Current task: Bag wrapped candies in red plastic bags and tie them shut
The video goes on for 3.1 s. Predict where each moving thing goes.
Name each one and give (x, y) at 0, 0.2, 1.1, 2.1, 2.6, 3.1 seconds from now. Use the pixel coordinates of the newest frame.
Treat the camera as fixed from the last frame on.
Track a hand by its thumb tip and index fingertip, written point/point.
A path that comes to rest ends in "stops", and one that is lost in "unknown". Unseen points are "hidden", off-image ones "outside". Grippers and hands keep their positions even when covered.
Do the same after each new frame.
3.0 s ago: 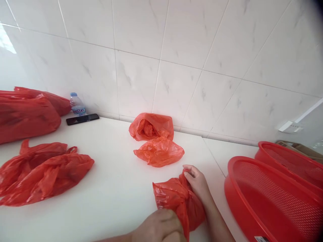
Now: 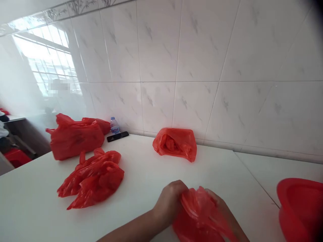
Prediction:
translucent red plastic bag: (199, 216) (200, 205) (191, 180) (208, 198) (194, 211) (203, 218)
left hand: (184, 200)/(186, 197) (170, 183)/(174, 181) (166, 176)/(164, 164) (181, 189)/(179, 188) (193, 220)/(205, 223) (185, 199)/(194, 205)
right hand: (200, 197)/(207, 205) (223, 187)/(225, 185) (215, 201)/(209, 197) (200, 198)/(198, 191) (199, 216)/(194, 201) (222, 197)/(224, 211)

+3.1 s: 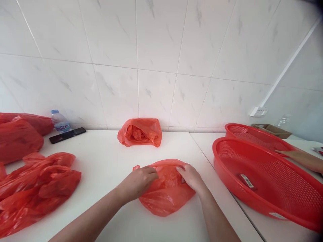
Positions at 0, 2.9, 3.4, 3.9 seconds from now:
translucent red plastic bag: (165, 188) (161, 195) stops
left hand: (150, 178)/(157, 180) (143, 171)/(141, 171) stops

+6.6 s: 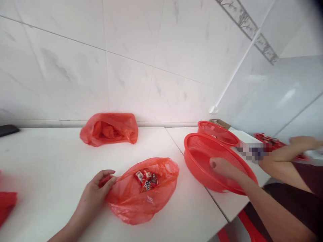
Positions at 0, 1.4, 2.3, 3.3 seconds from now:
translucent red plastic bag: (143, 191) (158, 191) (147, 201) (142, 186)
left hand: (117, 176)/(114, 173) (124, 184)/(130, 161) (147, 135)/(143, 139) (133, 152)/(131, 157)
right hand: (215, 166)/(218, 166) (183, 140)/(184, 146) (174, 141)/(164, 135) (141, 153)/(136, 147)

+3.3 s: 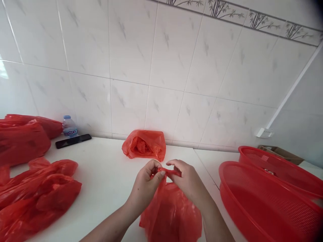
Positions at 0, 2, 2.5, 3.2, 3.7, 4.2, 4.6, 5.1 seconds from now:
translucent red plastic bag: (171, 212) (173, 215) (154, 217) (28, 202) (54, 178) stops
red plastic bag stuffed with spare bags: (144, 145) (144, 145) (144, 145) (144, 145) (144, 145) (144, 145) (151, 143) (152, 147)
left hand: (163, 170)/(161, 175) outside (150, 203)/(156, 196) (41, 200)/(26, 190) (112, 176)/(114, 170) (151, 150)/(151, 145) (158, 152)/(156, 142) (151, 152)/(152, 154)
right hand: (170, 173)/(165, 165) (185, 186)/(184, 196) unknown

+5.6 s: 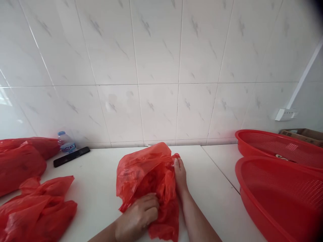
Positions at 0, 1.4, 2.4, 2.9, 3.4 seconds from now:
red plastic bag stuffed with spare bags: (144, 171) (150, 155) stops
crumpled empty red plastic bag: (164, 212) (188, 184) (197, 207) (203, 224) outside
small wadded red plastic bag: hidden (176, 169) (187, 151) stops
left hand: (157, 212)/(153, 227) (168, 195)/(173, 180) (195, 174)/(195, 162) (178, 217)/(179, 221) (153, 230)/(152, 239)
right hand: (177, 160)/(172, 157) (189, 179)/(187, 173) unknown

